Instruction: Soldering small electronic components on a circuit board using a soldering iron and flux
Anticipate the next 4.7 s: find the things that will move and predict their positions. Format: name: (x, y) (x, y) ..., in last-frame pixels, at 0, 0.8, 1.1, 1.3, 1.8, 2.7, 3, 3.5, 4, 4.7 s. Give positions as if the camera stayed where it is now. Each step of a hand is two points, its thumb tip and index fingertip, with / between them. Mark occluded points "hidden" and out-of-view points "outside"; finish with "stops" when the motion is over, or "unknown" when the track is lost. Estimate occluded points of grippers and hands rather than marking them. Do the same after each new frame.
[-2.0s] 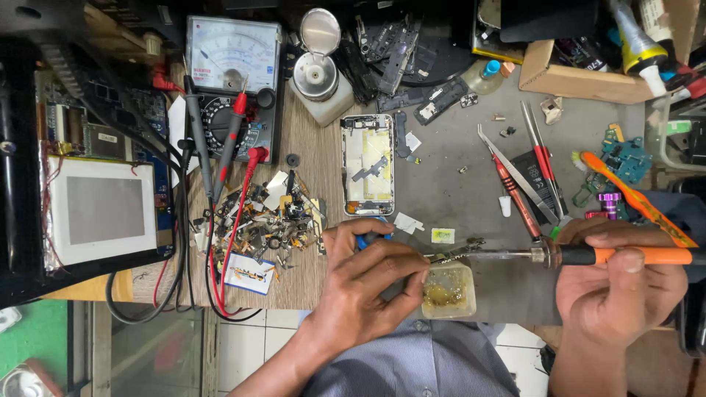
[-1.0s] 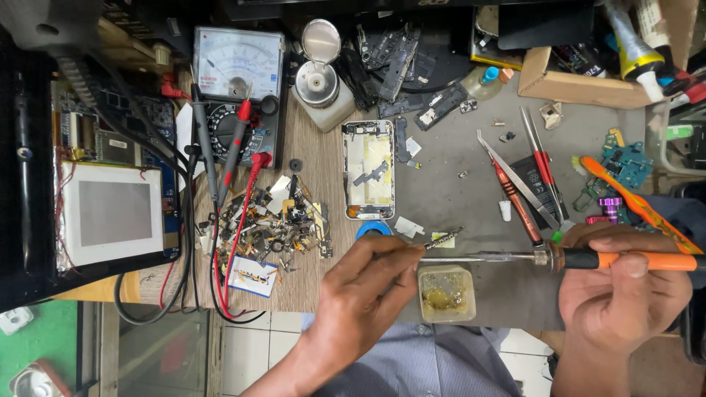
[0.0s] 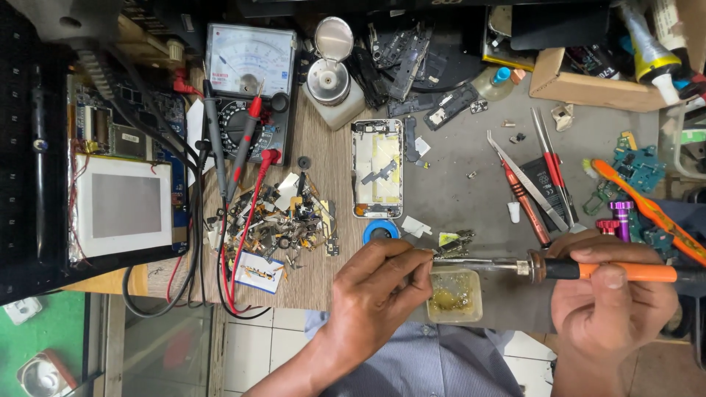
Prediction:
orange and black soldering iron: (558, 269) (591, 243) (589, 243) (590, 246) (585, 247) (578, 255) (577, 269) (616, 263) (641, 262) (606, 260)
small narrow black phone circuit board: (445, 249) (451, 248) (452, 247) (452, 247) (452, 248) (448, 250) (450, 252) (433, 251) (383, 231) (399, 260)
left hand: (421, 255)/(428, 254) (433, 265)/(435, 246) (438, 261)/(437, 248) (438, 261)/(437, 249) (438, 255)/(439, 253) (431, 260)/(432, 251) (434, 261)/(433, 252) (440, 256)/(441, 249) (382, 235)/(351, 186) (391, 265)/(402, 247)
right hand: (610, 271)/(587, 260) (634, 271)/(626, 245) (631, 269)/(623, 245) (632, 270)/(623, 245) (629, 270)/(620, 245) (626, 277)/(610, 252) (632, 279)/(605, 261) (681, 274)/(639, 255) (701, 271)/(659, 252) (664, 275)/(628, 251)

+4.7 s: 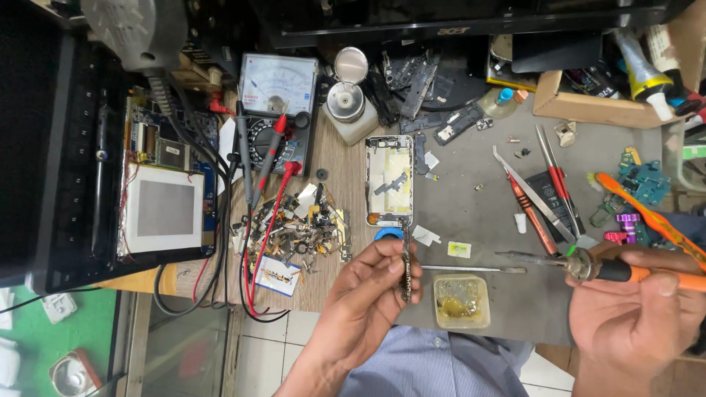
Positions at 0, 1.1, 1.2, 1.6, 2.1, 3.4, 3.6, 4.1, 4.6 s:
orange and black soldering iron: (609, 269) (612, 267) (616, 267) (615, 269) (612, 269) (579, 273) (575, 276) (566, 271) (562, 270)
small narrow black phone circuit board: (407, 262) (445, 247) (447, 252) (433, 253) (426, 261) (463, 260) stops
left hand: (399, 267)/(410, 251) (431, 274)/(435, 259) (448, 299)/(441, 265) (429, 295)/(427, 266) (414, 295)/(422, 280) (448, 268)/(450, 257) stops
right hand: (665, 282)/(632, 260) (669, 279)/(639, 259) (672, 280)/(640, 260) (670, 279)/(638, 259) (668, 280)/(634, 261) (628, 274)/(608, 266) (622, 275)/(603, 268) (608, 268)/(594, 260) (601, 264)/(590, 261)

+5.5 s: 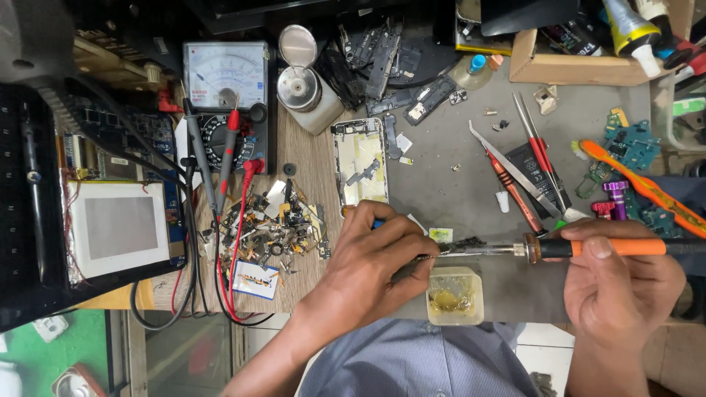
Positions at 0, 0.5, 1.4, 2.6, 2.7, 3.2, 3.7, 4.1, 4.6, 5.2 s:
left hand: (431, 254)/(436, 257) (425, 259)/(427, 247) (430, 266)/(431, 249) stops
right hand: (595, 243)/(584, 238) (593, 240)/(582, 233) (594, 241)/(583, 237) (589, 237)/(581, 237) (588, 237)/(580, 238) (585, 232)/(579, 236) (580, 235)/(573, 229) (581, 242)/(573, 233) (576, 228)/(566, 227) (583, 226)/(570, 226)

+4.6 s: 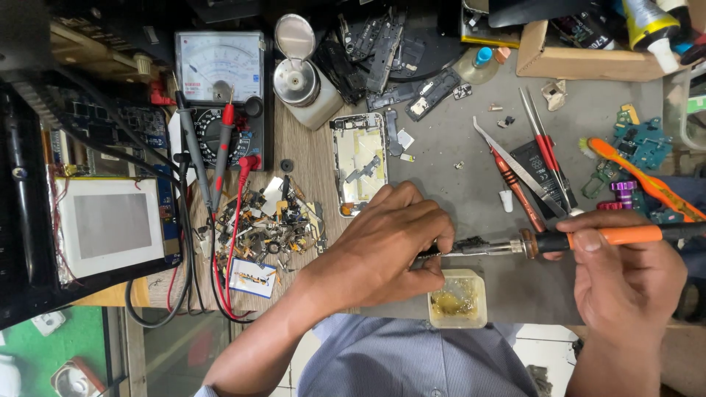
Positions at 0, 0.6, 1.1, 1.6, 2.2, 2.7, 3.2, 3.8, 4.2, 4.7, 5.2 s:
right hand: (584, 230)/(573, 228) (592, 227)/(578, 227) (586, 232)/(579, 231) (589, 239)/(585, 231) (593, 235)/(586, 223) (587, 235)/(578, 222) (585, 238)/(578, 224) (582, 238)/(574, 226) (587, 237)/(575, 221) (584, 234)/(583, 230) (582, 234)/(582, 229)

